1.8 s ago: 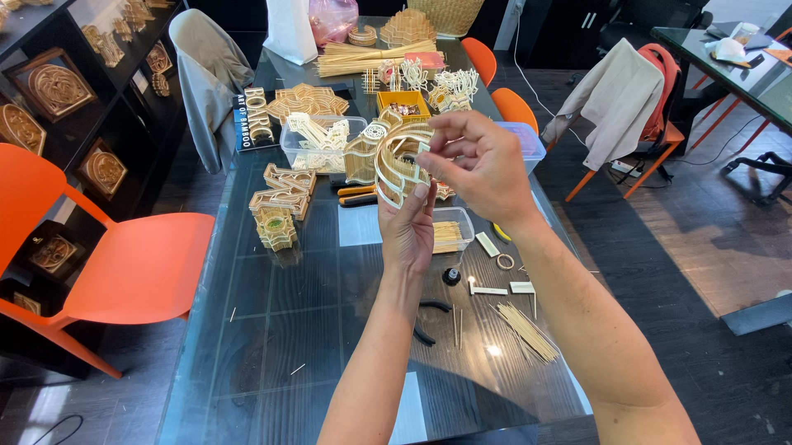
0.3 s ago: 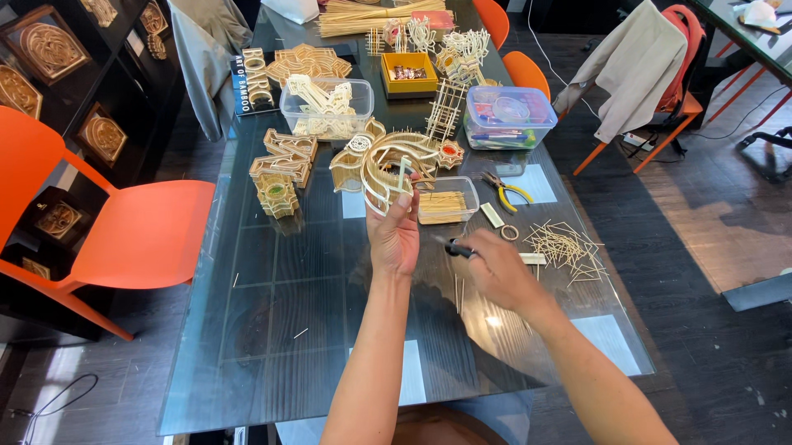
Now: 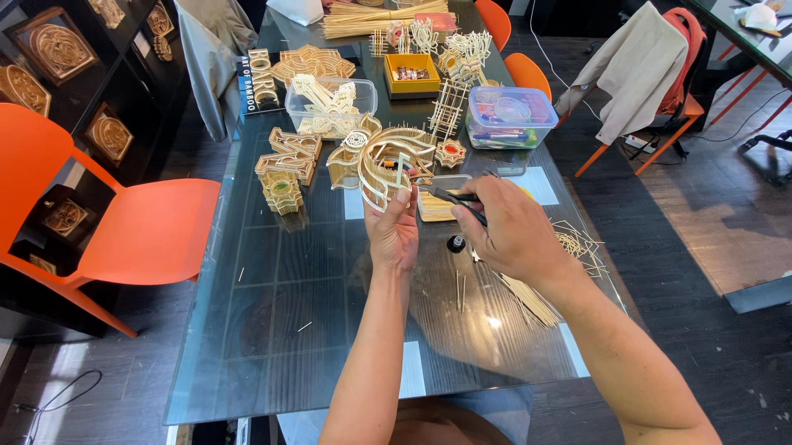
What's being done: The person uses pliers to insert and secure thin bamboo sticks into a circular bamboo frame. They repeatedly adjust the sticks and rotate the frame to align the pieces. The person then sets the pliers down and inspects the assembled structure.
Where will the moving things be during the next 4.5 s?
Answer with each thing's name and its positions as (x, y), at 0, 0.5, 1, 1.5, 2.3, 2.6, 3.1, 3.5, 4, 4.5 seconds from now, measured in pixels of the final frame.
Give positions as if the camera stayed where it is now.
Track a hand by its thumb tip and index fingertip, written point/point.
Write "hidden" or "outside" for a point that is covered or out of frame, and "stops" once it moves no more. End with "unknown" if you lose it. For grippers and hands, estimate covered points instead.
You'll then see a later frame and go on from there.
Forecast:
black-handled pliers: (455, 201) (434, 194) (432, 194) stops
right hand: (458, 210)/(465, 194) (439, 200)/(454, 190) (434, 202)/(452, 190) stops

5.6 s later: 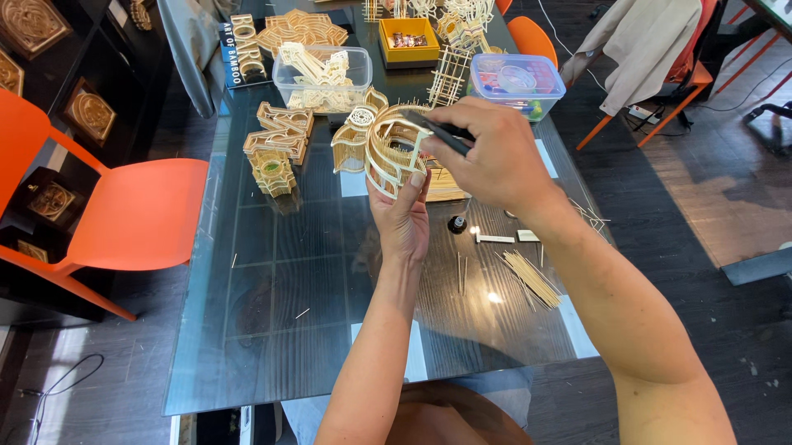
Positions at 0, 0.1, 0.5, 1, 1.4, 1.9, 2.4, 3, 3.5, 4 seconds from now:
black-handled pliers: (436, 130) (427, 130) (423, 128) (420, 128) (423, 129) (455, 174) stops
right hand: (430, 139)/(427, 118) (423, 145)/(420, 124) (425, 136)/(416, 124) (426, 132)/(417, 122) (415, 140)/(425, 121) (448, 177)/(469, 170) (442, 181)/(464, 173) stops

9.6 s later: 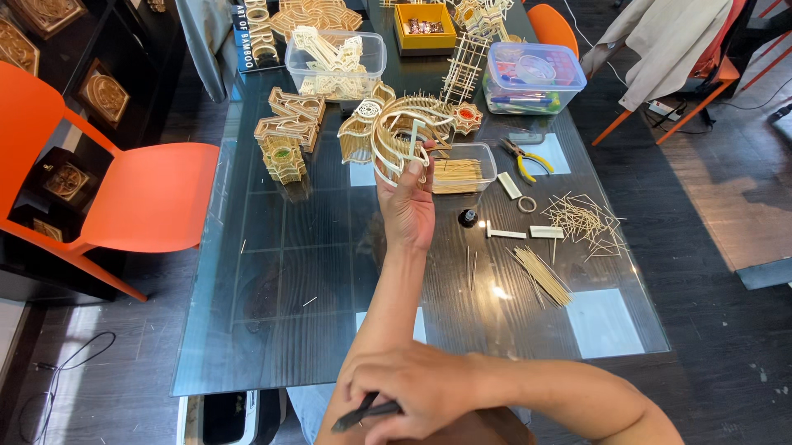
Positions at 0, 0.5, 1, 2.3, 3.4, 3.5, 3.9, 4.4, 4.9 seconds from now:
black-handled pliers: (364, 413) (361, 432) (349, 423) (454, 119) (484, 146) (474, 150) (463, 165) stops
left hand: (421, 165)/(388, 135) (420, 164)/(391, 137) (423, 163)/(391, 136) (428, 164)/(393, 139) (421, 164)/(400, 143) stops
right hand: (367, 443)/(359, 400) (358, 431)/(366, 418) (344, 435)/(362, 407) (439, 127)/(438, 119) (457, 137)/(472, 135) (460, 152)/(479, 142) (457, 170)/(480, 158) stops

